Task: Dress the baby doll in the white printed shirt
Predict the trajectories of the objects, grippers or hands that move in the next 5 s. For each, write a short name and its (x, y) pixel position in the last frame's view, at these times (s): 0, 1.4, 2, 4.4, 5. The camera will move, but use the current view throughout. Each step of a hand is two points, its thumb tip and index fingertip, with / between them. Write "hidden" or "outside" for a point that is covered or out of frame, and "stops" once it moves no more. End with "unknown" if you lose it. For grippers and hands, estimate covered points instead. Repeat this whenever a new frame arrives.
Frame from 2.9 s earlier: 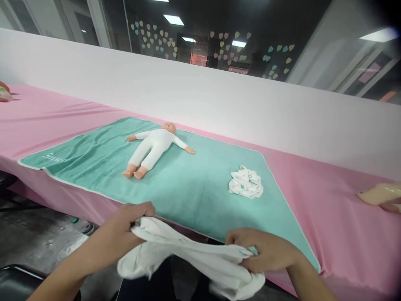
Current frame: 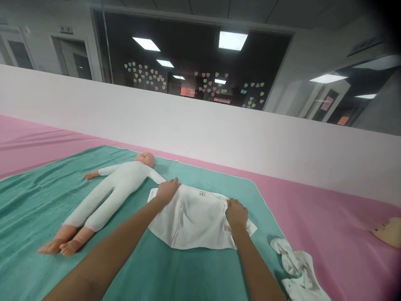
white printed baby shirt: (199, 217) (200, 212) (199, 206) (181, 221) (181, 217)
baby doll with white body: (122, 182) (122, 182) (122, 182) (213, 213) (210, 214)
left hand: (179, 185)/(176, 186) (193, 198)/(193, 188) (195, 219)/(193, 205) outside/(202, 290) (164, 192)/(164, 190)

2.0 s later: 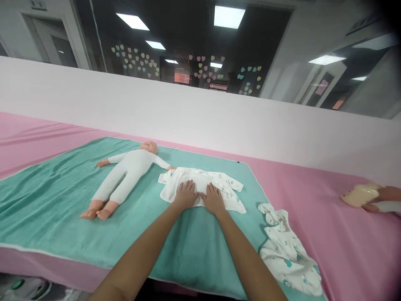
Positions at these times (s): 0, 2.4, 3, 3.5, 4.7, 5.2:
white printed baby shirt: (200, 184) (188, 192) (186, 193) (181, 191) (183, 190) (185, 188)
baby doll with white body: (133, 166) (213, 188) (210, 189) stops
left hand: (198, 193)/(195, 184) (215, 243)/(207, 235) (170, 174)/(169, 172) (156, 169)/(156, 170) (175, 170)/(176, 169) (183, 171)/(183, 173)
right hand: (202, 193)/(208, 185) (223, 171)/(219, 169) (219, 163)/(224, 159) (180, 183)/(180, 175) (191, 172)/(189, 171) (203, 165)/(202, 165)

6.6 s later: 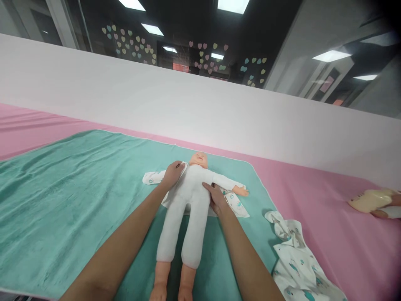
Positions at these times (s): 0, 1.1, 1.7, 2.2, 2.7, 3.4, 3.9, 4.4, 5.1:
white printed baby shirt: (175, 188) (178, 195) (185, 173) (187, 174) (184, 177) (184, 181) (187, 179) (233, 197) (220, 198)
baby doll with white body: (191, 191) (193, 199) (193, 194) (194, 189) (193, 188) (192, 189) (196, 188) (192, 187) (190, 185)
left hand: (184, 164)/(185, 169) (200, 189)/(198, 188) (203, 205)/(203, 204) (189, 211)/(186, 207) (179, 208)/(173, 203) (180, 198)/(176, 201) (188, 194)/(179, 197) (224, 181)/(232, 168) (219, 172)/(224, 171)
right hand: (205, 183)/(206, 178) (207, 183)/(205, 182) (209, 182)/(206, 180) (210, 182)/(206, 180) (210, 182)/(206, 177) (211, 181)/(210, 174) (214, 180)/(210, 177) (212, 183)/(208, 177) (235, 179)/(232, 183)

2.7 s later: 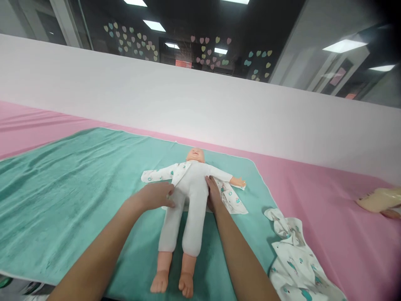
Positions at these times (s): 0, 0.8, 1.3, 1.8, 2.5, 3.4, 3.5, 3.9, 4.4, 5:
white printed baby shirt: (180, 173) (180, 177) (182, 175) (230, 193) (218, 195) (224, 189) (216, 187) (199, 189) (196, 180) (191, 186)
baby doll with white body: (191, 184) (191, 185) (194, 185) (190, 183) (189, 182) (191, 187) (191, 187) (192, 192) stops
left hand: (174, 203)/(169, 198) (176, 194)/(172, 197) (183, 190)/(174, 192) (222, 177)/(230, 164) (218, 169)/(222, 168) (222, 170)/(222, 170) (213, 164)/(216, 165) (185, 172)/(195, 174) (194, 183)/(196, 180) (184, 179)/(188, 176)
right hand: (207, 178)/(204, 174) (208, 177)/(208, 171) (211, 176)/(208, 173) (209, 180)/(205, 173) (234, 176)/(231, 179) (231, 177)/(224, 167) (229, 179)/(218, 171) (221, 178)/(215, 181) (191, 203)/(197, 181) (201, 201)/(202, 209)

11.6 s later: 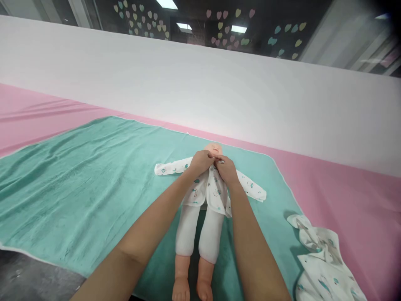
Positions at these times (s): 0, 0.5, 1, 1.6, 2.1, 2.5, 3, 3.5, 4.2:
white printed baby shirt: (209, 186) (209, 185) (209, 185) (209, 185) (209, 185) (207, 186) (207, 187) (226, 189) (206, 188)
left hand: (213, 159)/(212, 163) (212, 158)/(214, 158) (213, 159)/(216, 160) (211, 159)/(215, 156) (209, 158)/(213, 158) (205, 164)/(209, 163) (210, 173)/(213, 171) (216, 172)/(215, 176) (209, 170)/(208, 171)
right hand: (216, 162)/(212, 157) (216, 160)/(214, 159) (216, 160)/(214, 159) (217, 160)/(216, 159) (217, 160)/(214, 158) (207, 171)/(213, 168) (216, 173)/(216, 175) (216, 173)/(218, 178) (214, 170)/(212, 172)

